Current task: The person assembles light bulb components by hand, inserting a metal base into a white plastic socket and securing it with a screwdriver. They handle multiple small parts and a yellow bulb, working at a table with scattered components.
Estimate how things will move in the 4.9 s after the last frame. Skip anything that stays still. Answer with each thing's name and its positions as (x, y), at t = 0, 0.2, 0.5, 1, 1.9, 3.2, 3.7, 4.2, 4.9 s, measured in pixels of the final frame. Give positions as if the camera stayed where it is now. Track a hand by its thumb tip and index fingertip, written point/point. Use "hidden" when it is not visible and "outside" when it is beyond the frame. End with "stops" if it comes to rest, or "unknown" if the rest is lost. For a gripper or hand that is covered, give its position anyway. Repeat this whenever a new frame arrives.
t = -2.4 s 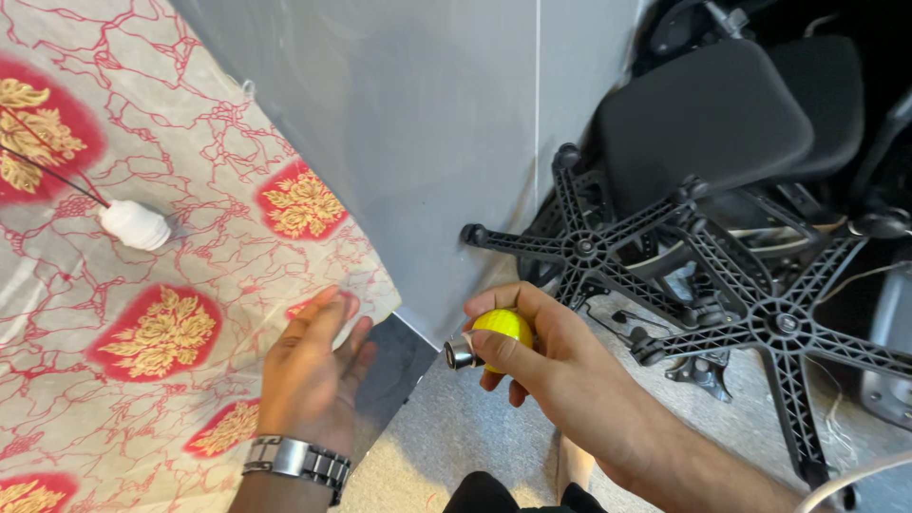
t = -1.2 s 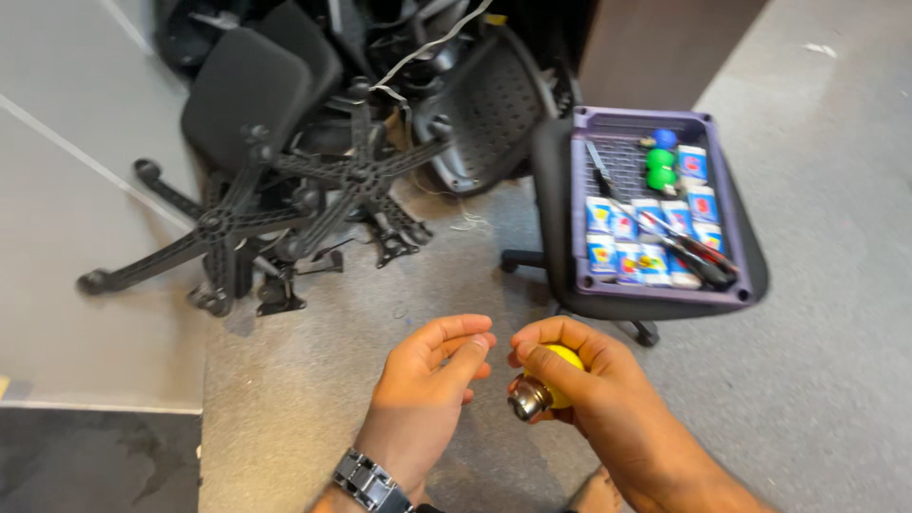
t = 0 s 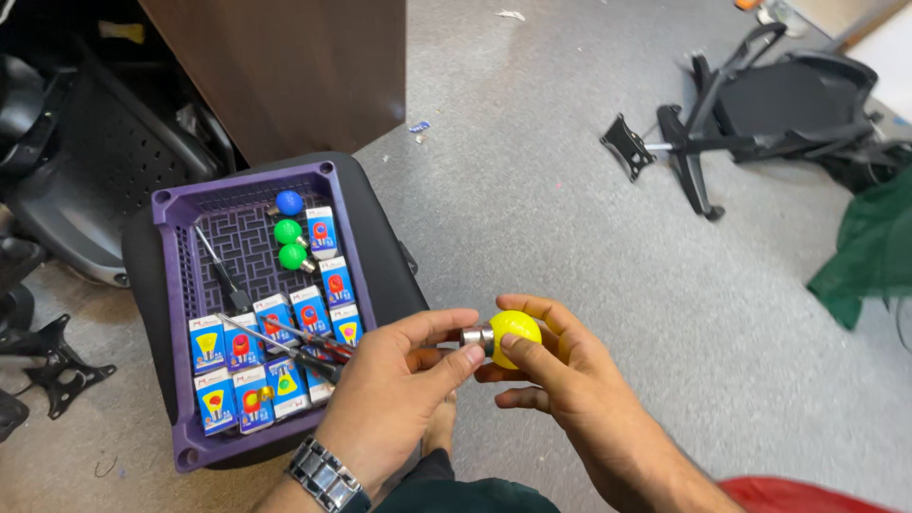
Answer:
yellow light bulb: (512, 338) (510, 267) (490, 177) (499, 59) outside outside outside outside outside
left hand: (478, 356)/(479, 326) (481, 266)/(471, 252) (465, 159)/(459, 162) (480, 25)/(461, 37) outside outside outside outside outside
right hand: (503, 328)/(497, 299) (508, 246)/(498, 253) (492, 152)/(476, 172) (486, 54)/(463, 65) outside outside outside outside outside

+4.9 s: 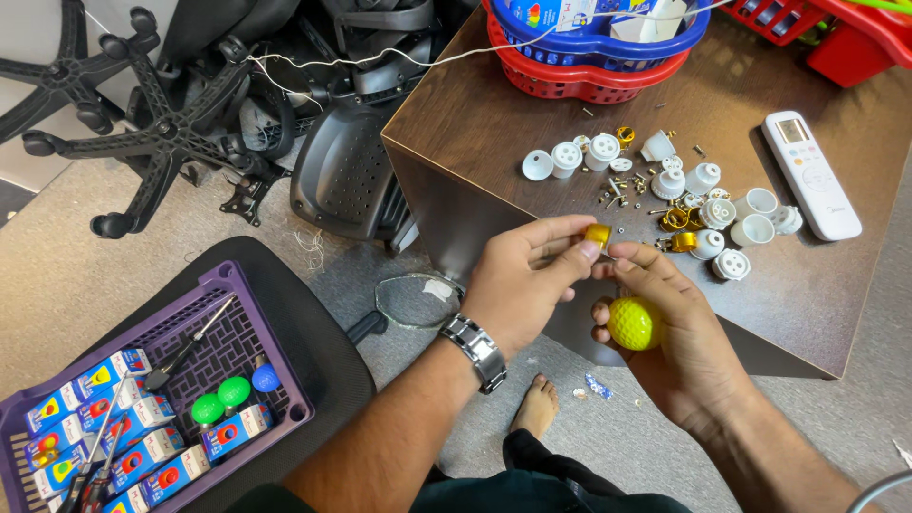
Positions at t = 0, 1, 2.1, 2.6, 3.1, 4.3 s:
yellow light bulb: (634, 322) (647, 336) hidden hidden hidden hidden
gold metal socket ring: (597, 235) (551, 267) hidden hidden (529, 231) (543, 207)
left hand: (594, 247)/(597, 218) (545, 255)/(560, 252) (579, 243)/(565, 238) (561, 218)/(564, 228) (523, 199)/(538, 208) (524, 171)/(569, 150)
right hand: (624, 264)/(612, 255) (633, 284)/(618, 286) (616, 224)/(617, 212) (614, 229)/(615, 219) (595, 212)/(599, 214) (550, 235)/(549, 186)

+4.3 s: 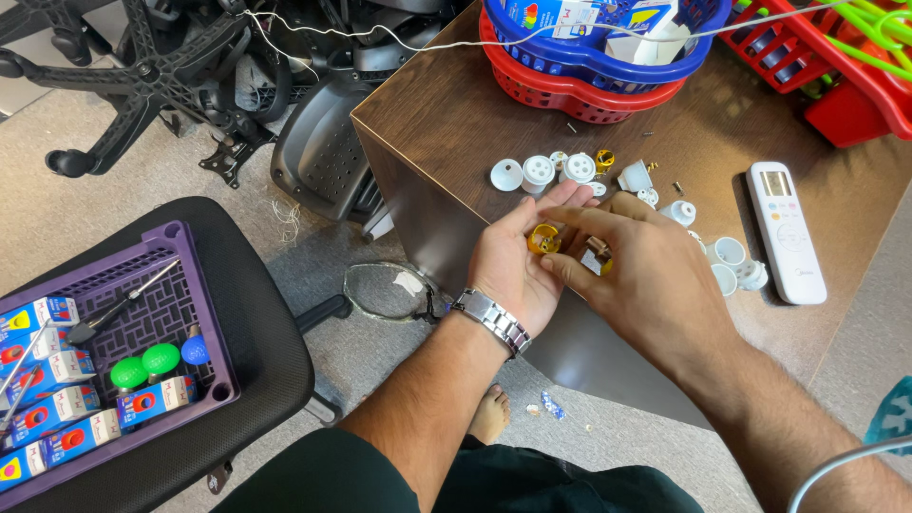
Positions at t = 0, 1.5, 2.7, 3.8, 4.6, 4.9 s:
yellow light bulb: hidden (650, 303) (629, 311) (590, 327) (383, 467) (249, 480)
gold metal socket ring: (600, 258) (628, 252) hidden (558, 270) (279, 509) outside
left hand: (524, 197)/(573, 184) (536, 224)/(548, 221) (552, 234)/(549, 235) (482, 244)/(507, 273) (280, 418)/(286, 444) outside
right hand: (546, 269)/(551, 218) (638, 243)/(627, 243) (615, 252)/(605, 246) (554, 291)/(545, 252) outside outside/(109, 483)

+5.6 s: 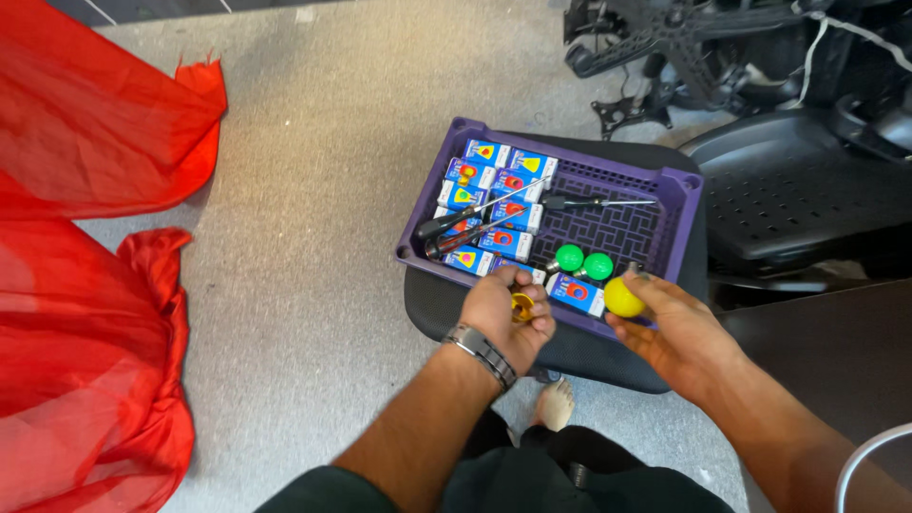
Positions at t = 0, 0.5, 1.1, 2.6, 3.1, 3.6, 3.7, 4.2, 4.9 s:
yellow light bulb: (624, 295) (588, 255) (590, 245) (590, 245) (590, 245) hidden hidden hidden hidden
gold metal socket ring: (522, 306) (469, 247) (429, 226) (301, 59) outside outside outside outside hidden
black-handled flathead screwdriver: (473, 211) (473, 211) (473, 211) (297, 43) outside outside outside outside outside
left hand: (517, 270)/(521, 281) (475, 215)/(471, 223) (438, 198)/(432, 203) (296, 31)/(293, 34) outside outside outside outside outside
right hand: (635, 274)/(627, 283) (576, 233)/(592, 241) (508, 214)/(520, 219) (273, 40)/(295, 44) outside outside outside outside outside

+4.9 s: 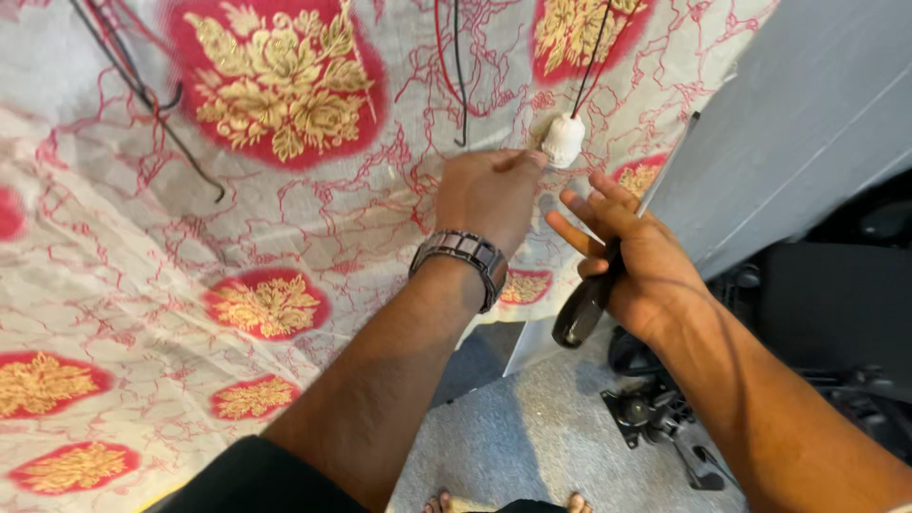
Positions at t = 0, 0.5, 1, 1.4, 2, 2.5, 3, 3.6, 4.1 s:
black-handled flathead screwdriver: (616, 254) (599, 255) (608, 261) (640, 241) (625, 268) (611, 274) (602, 285) stops
white socket cap on wires: (567, 130) (552, 176) (581, 180) (621, 174) (572, 169) (555, 176) (551, 203) (520, 193) (512, 193)
white round socket body: (560, 151) (569, 198) (607, 215) (605, 214) (602, 213) (591, 228) (579, 244) (571, 246) (567, 247)
left hand: (536, 160)/(538, 169) (586, 180)/(563, 195) (636, 168)/(577, 185) (659, 162)/(592, 192) (616, 165)/(578, 172) (593, 152)/(553, 201) (539, 156)/(548, 225) (496, 154)/(519, 217) (490, 155)/(514, 218)
right hand: (589, 201)/(591, 177) (595, 196)/(575, 211) (604, 188)/(599, 223) (662, 194)/(633, 223) (630, 205)/(612, 221) (607, 202)/(579, 216) (595, 214)/(561, 222) (576, 237)/(547, 234) (575, 239)/(558, 244)

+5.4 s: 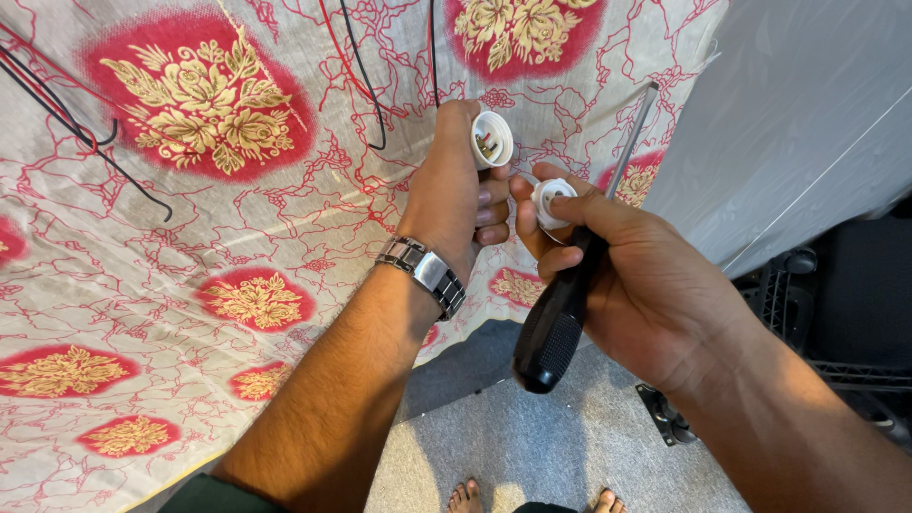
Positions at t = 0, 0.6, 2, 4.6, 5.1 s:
black-handled flathead screwdriver: (590, 239) (591, 243) (580, 356) (623, 363) (648, 358)
white socket cap on wires: (490, 140) (490, 130) (467, 87) hidden (455, 123)
white round socket body: (554, 202) (555, 211) (541, 333) (585, 339) (609, 339)
left hand: (468, 98)/(496, 171) (470, 87)/(494, 160) (470, 60)/(477, 98) unknown
right hand: (555, 191)/(530, 173) (570, 195)/(542, 186) (545, 341)/(521, 302) (605, 332)/(556, 306) (632, 329)/(582, 307)

